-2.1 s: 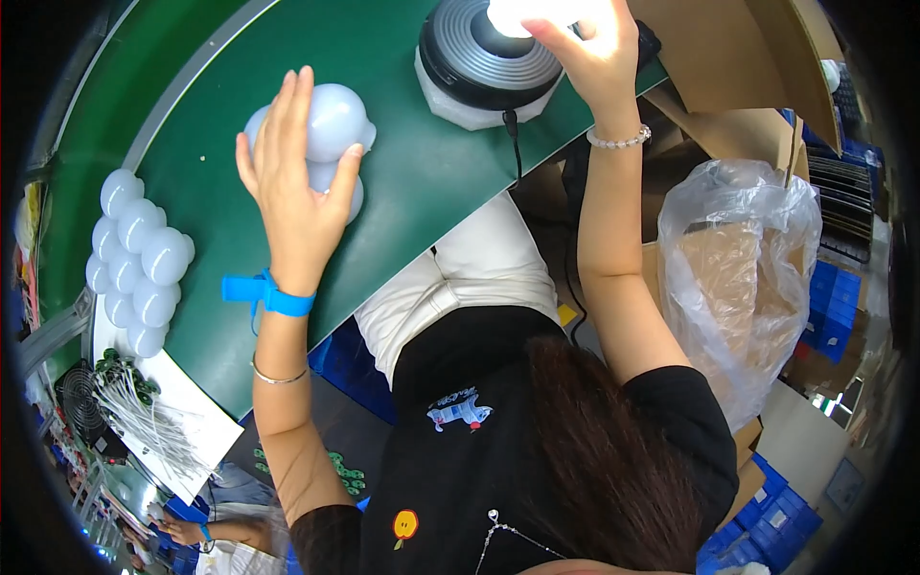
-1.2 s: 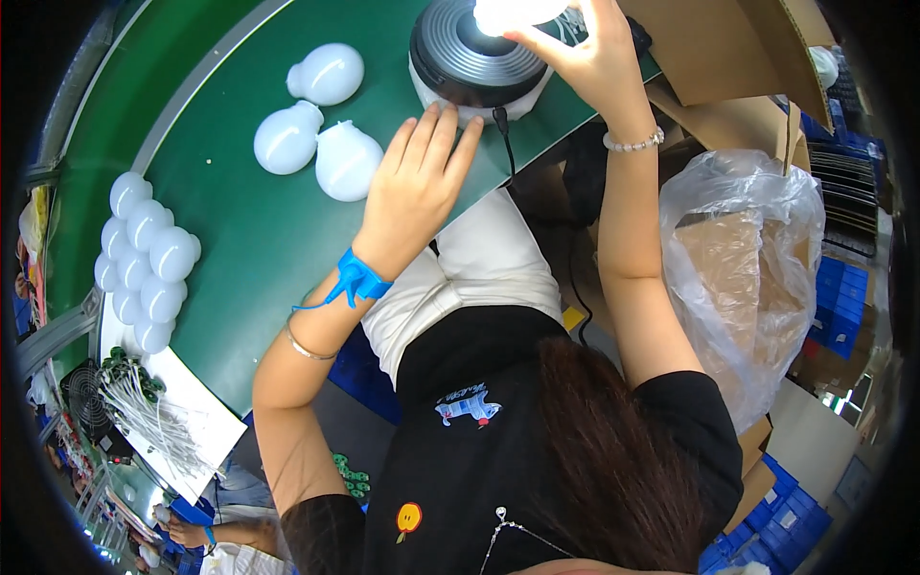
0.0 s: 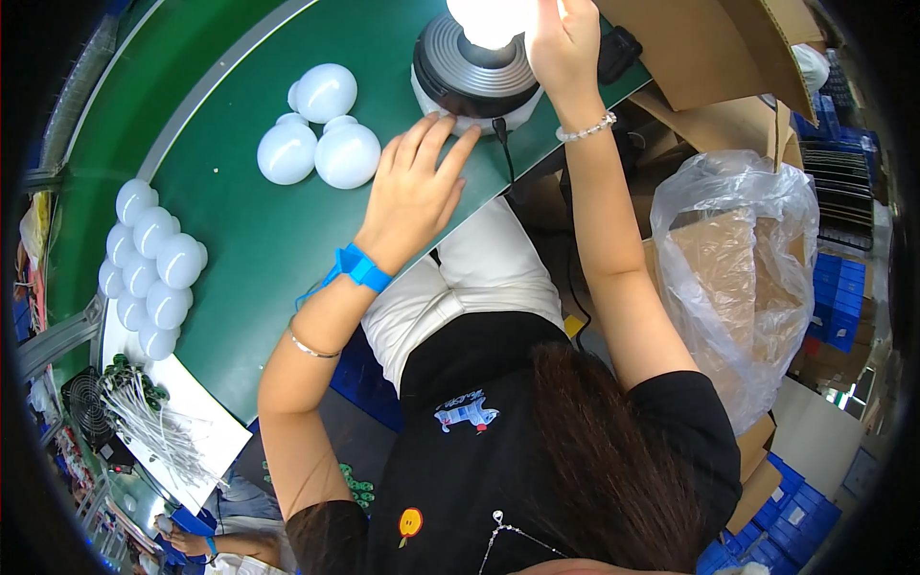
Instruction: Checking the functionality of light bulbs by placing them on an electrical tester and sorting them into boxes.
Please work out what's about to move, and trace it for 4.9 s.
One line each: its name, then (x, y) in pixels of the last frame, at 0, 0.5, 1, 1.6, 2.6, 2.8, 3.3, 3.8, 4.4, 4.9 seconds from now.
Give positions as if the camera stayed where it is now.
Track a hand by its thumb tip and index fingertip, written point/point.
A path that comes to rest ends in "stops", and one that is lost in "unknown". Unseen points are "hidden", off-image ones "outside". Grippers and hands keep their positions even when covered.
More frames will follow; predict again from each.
white light bulb: (492, 14) (780, 22) hidden hidden hidden hidden hidden hidden hidden hidden
white light bulb: (346, 154) (346, 154) (352, 155) (509, 164) (528, 16) (515, 10) (514, 2) stops
left hand: (454, 181)/(477, 131) (415, 174)/(416, 120) (369, 173)/(345, 119) (482, 174)/(447, 111) (457, 179)/(434, 109) stops

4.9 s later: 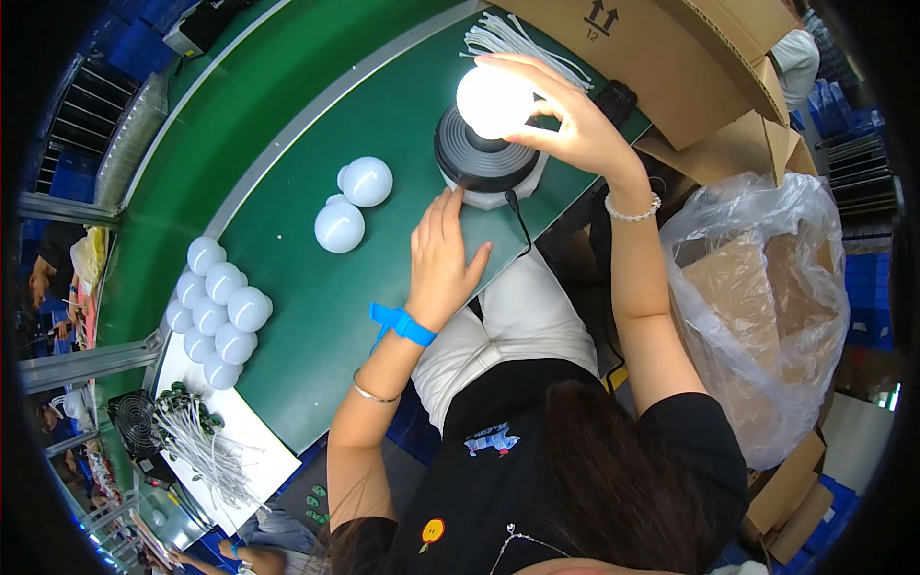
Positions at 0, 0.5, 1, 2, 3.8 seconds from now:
white light bulb: (494, 99) (502, 95) (503, 89) (531, 87) (538, 84)
left hand: (484, 246)/(458, 188) (484, 247)/(458, 190) (486, 244)/(459, 190) (509, 230)/(477, 176) (513, 227)/(479, 175)
right hand: (510, 136)/(486, 66) (480, 128)/(488, 62) (540, 77)/(504, 57) (568, 69)/(537, 43) (538, 81)/(533, 50)

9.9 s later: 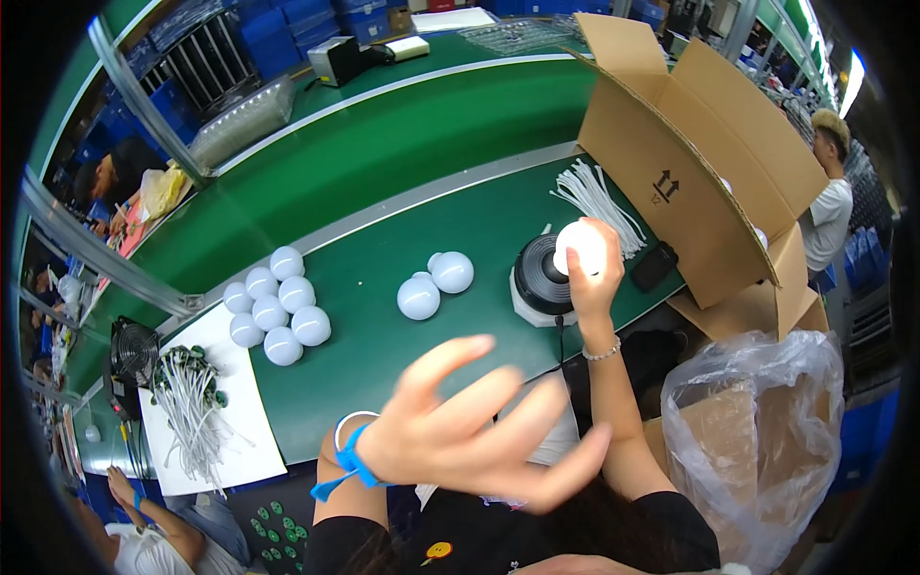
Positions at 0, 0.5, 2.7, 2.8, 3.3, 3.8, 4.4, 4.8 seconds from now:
white light bulb: (579, 249) (596, 244) (604, 239) (602, 235) (607, 228) (608, 241) (575, 239) (597, 241)
left hand: (535, 404)/(594, 441) (499, 442)/(493, 500) (543, 339)/(526, 284) stops
right hand: (564, 247)/(587, 222) (591, 236)/(603, 218) (583, 242)/(604, 210) (582, 240)/(600, 208) (590, 222)/(604, 197) (592, 241)/(612, 212) (557, 244)/(567, 208) (583, 242)/(596, 208)

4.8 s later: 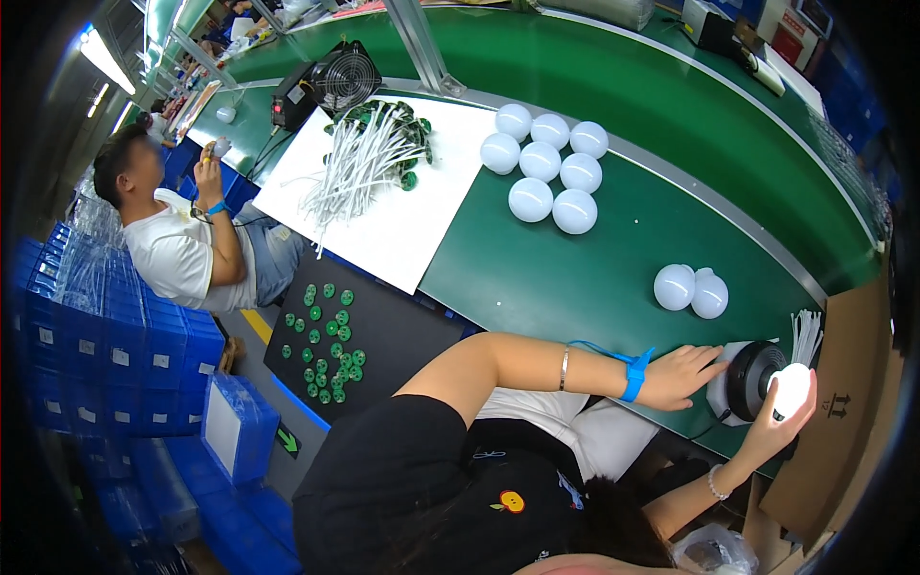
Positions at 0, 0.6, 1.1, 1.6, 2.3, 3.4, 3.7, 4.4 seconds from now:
white light bulb: (791, 391) (795, 383) (788, 378) (779, 384) (787, 379) (785, 377) (789, 369) (789, 365)
right hand: (784, 380)/(812, 371) (792, 373)/(818, 362) (759, 364)/(812, 372) (767, 382)/(798, 377) (776, 395)/(791, 385) (763, 397)/(802, 383) (770, 372)/(804, 358) (766, 365)/(800, 360)

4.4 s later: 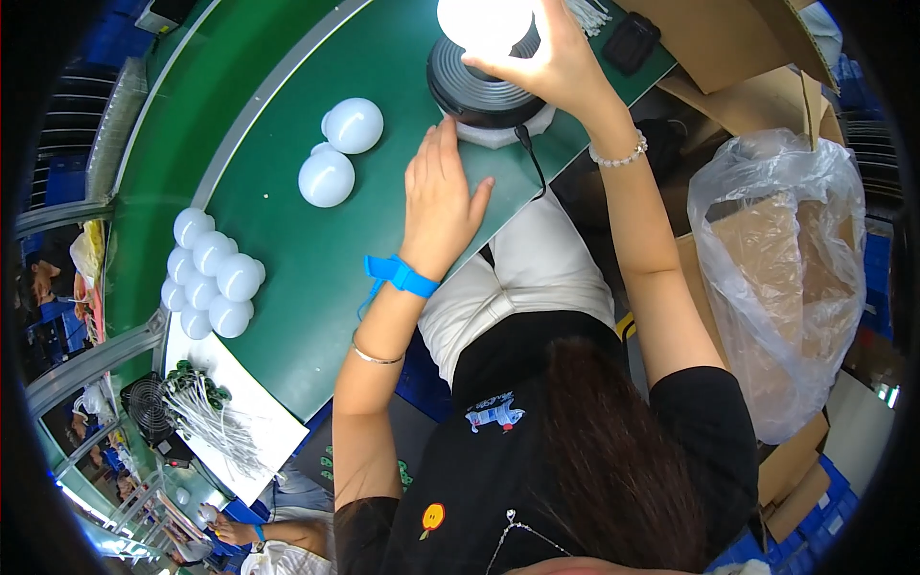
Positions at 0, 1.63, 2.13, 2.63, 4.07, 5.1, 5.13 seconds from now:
white light bulb: (484, 19) (496, 29) (500, 26) (498, 27) (476, 38) hidden hidden
right hand: (470, 58)/outside (520, 29)/(508, 0) (484, 35)/(485, 6) (506, 43)/outside (469, 87)/outside unknown

